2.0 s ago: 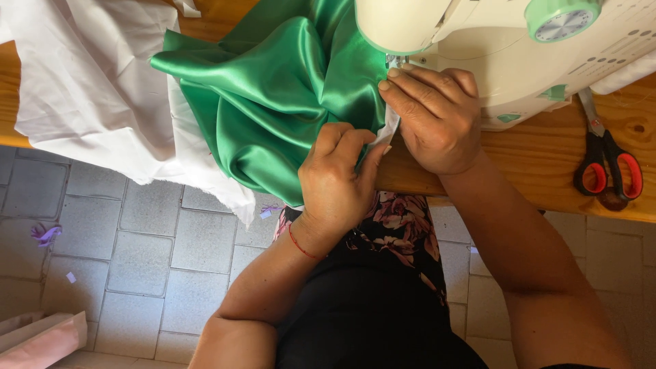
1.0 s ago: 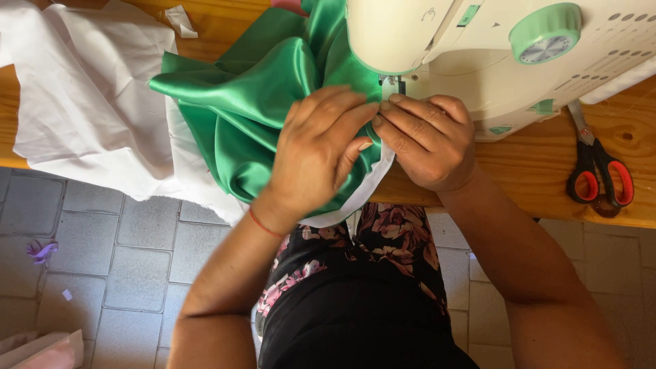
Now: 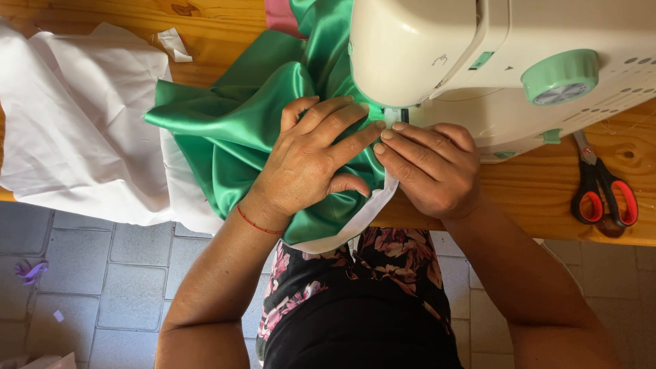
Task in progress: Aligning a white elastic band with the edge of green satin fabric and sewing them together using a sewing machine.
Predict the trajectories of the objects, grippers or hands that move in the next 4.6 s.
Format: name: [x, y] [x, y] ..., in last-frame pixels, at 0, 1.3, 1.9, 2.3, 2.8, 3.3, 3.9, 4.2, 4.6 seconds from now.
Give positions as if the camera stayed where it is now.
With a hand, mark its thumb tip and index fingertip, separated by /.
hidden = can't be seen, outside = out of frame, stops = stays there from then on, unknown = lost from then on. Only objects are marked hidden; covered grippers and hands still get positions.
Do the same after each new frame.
green satin fabric: [269, 131] [270, 130] [268, 129] [268, 127] [281, 139] [284, 145] [286, 145] [271, 139] [271, 134]
white elastic band: [374, 205] [371, 201] [369, 201] [368, 199] [384, 187] [386, 181] [388, 203] [382, 212] [381, 207]
left hand: [372, 199]/[384, 127] [375, 193]/[372, 118] [375, 190]/[372, 113] [375, 191]/[370, 110] [376, 190]/[367, 180] [380, 190]/[376, 201] [380, 184]/[380, 181] [368, 192]/[370, 126] [375, 205]/[380, 128]
right hand: [384, 153]/[375, 148] [393, 141]/[379, 139] [394, 138]/[380, 136] [399, 137]/[379, 133] [394, 136]/[378, 134] [396, 138]/[378, 136] [390, 161]/[374, 153] [393, 158]/[379, 153] [392, 158]/[380, 152]

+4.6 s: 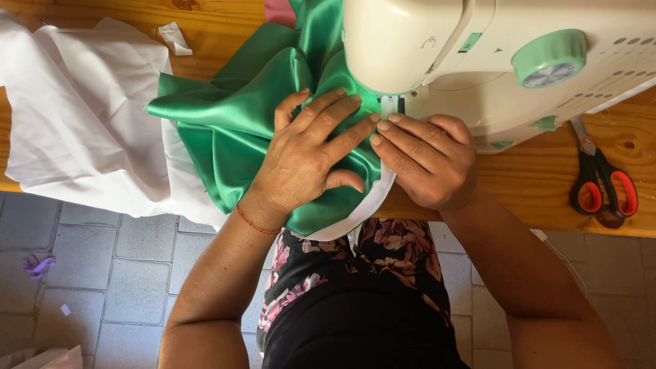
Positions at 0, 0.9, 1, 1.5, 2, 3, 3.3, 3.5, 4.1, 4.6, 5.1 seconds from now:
green satin fabric: [266, 123] [265, 120] [266, 119] [264, 120] [265, 121] [265, 120] [263, 119] [263, 119] [263, 119] [277, 134] [290, 140]
white elastic band: [375, 195] [373, 193] [374, 193] [372, 194] [374, 191] [367, 188] [367, 188] [367, 187] [364, 188] [376, 180] [392, 191]
left hand: [370, 193]/[375, 118] [374, 190]/[375, 116] [374, 190]/[375, 115] [369, 188]/[370, 108] [366, 194]/[371, 114] [366, 181]/[367, 109] [366, 181]/[365, 108] [368, 180]/[365, 108] [362, 172]/[365, 103] [371, 183]/[362, 172] [391, 199]/[389, 205]
right hand: [386, 146]/[375, 141] [385, 145]/[376, 139] [385, 145]/[375, 138] [385, 142]/[375, 135] [385, 136]/[375, 132] [386, 132]/[373, 128] [383, 134]/[374, 134] [383, 134]/[374, 133] [385, 129]/[374, 127] [388, 131]/[371, 128] [388, 139]/[371, 130]

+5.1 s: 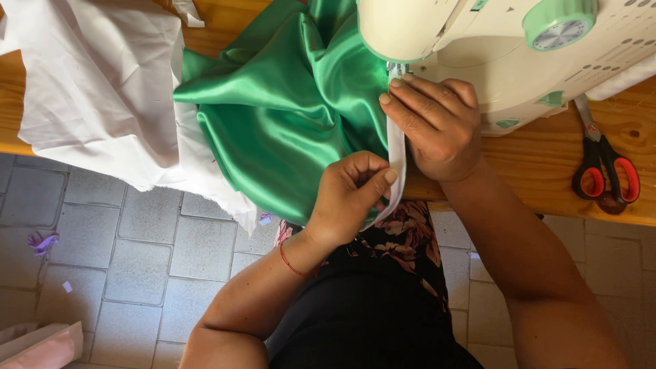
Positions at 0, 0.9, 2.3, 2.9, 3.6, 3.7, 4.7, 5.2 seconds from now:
green satin fabric: [297, 108] [276, 85] [279, 81] stops
white elastic band: [397, 162] [390, 156] [391, 149] [391, 148] [389, 146] stops
left hand: [395, 172]/[393, 179] [370, 153]/[382, 82] [376, 162]/[385, 87] [376, 160]/[383, 83] [373, 163]/[385, 85] [376, 165]/[384, 86] [374, 155]/[380, 75] [374, 156]/[380, 72]
right hand: [395, 107]/[378, 99] [392, 110]/[384, 111] [397, 103]/[385, 103] [395, 102]/[384, 100] [395, 97]/[384, 95] [394, 96]/[383, 93] [399, 95]/[385, 93] [402, 93]/[387, 89]

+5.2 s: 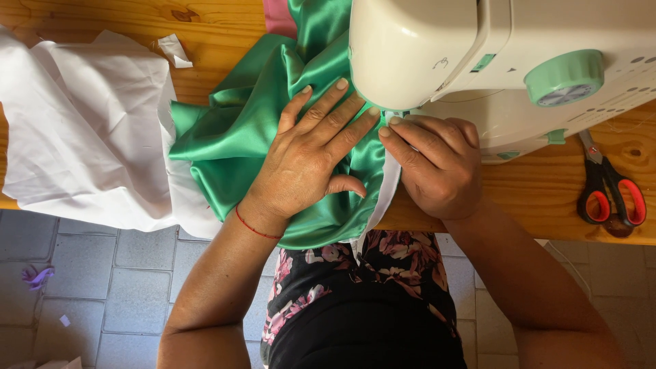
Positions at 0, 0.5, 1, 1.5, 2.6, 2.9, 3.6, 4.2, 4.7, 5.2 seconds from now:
green satin fabric: [272, 130] [287, 137] [291, 148] [291, 147] [275, 138] stops
left hand: [374, 200]/[375, 114] [379, 187]/[365, 175] [383, 200]/[378, 207] [394, 203]/[389, 215] [375, 208]/[386, 132] [377, 205]/[384, 131] [377, 208]/[382, 127] [375, 210]/[380, 128] [372, 215]/[379, 126] [375, 209]/[375, 126]
right hand: [399, 138]/[383, 134] [398, 144]/[379, 133] [400, 143]/[377, 135] [393, 167]/[377, 155] [393, 158]/[383, 154] [391, 157]/[383, 153] [396, 151]/[383, 148] [398, 148]/[383, 143] stops

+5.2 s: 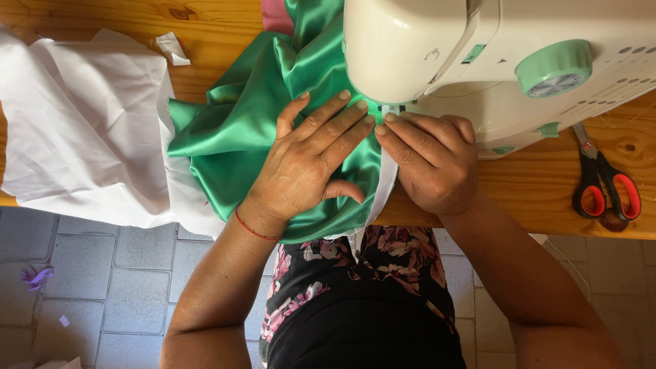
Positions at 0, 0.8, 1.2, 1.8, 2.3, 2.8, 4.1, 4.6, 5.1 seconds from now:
green satin fabric: [271, 128] [269, 128] [269, 127] [284, 141] [286, 145] [287, 146] [270, 134] stops
left hand: [371, 202]/[371, 121] [369, 202]/[370, 116] [368, 201]/[370, 113] [387, 210]/[370, 207] [385, 212]/[382, 218] [390, 214]/[386, 223] [366, 201]/[379, 123] stops
right hand: [394, 138]/[378, 132] [393, 132]/[378, 126] [395, 130]/[380, 121] [410, 135]/[379, 122] [392, 150]/[374, 143] [394, 157]/[374, 146] [391, 144]/[378, 146] stops

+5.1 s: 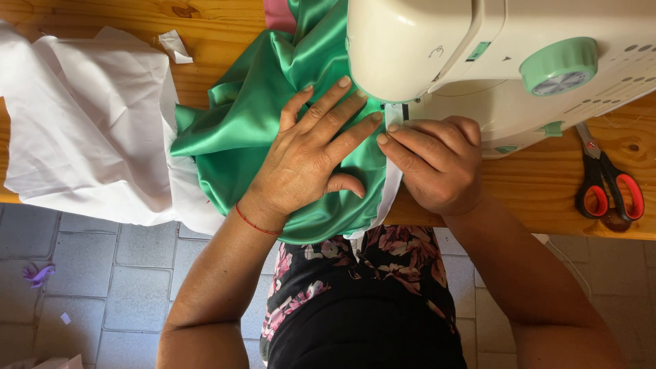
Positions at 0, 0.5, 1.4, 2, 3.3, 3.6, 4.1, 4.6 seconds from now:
green satin fabric: [273, 127] [273, 127] [270, 125] [268, 126] [284, 141] [276, 140] [273, 128] [273, 125]
left hand: [371, 202]/[378, 119] [372, 201]/[376, 121] [370, 196]/[373, 114] [371, 191]/[371, 110] [392, 199]/[385, 211] [373, 175]/[379, 142] [369, 197]/[384, 119] [373, 194]/[382, 119]
right hand: [396, 140]/[381, 140] [397, 136]/[380, 136] [396, 129]/[379, 129] [399, 128]/[378, 125] [389, 153]/[375, 144] [392, 147]/[376, 146] stops

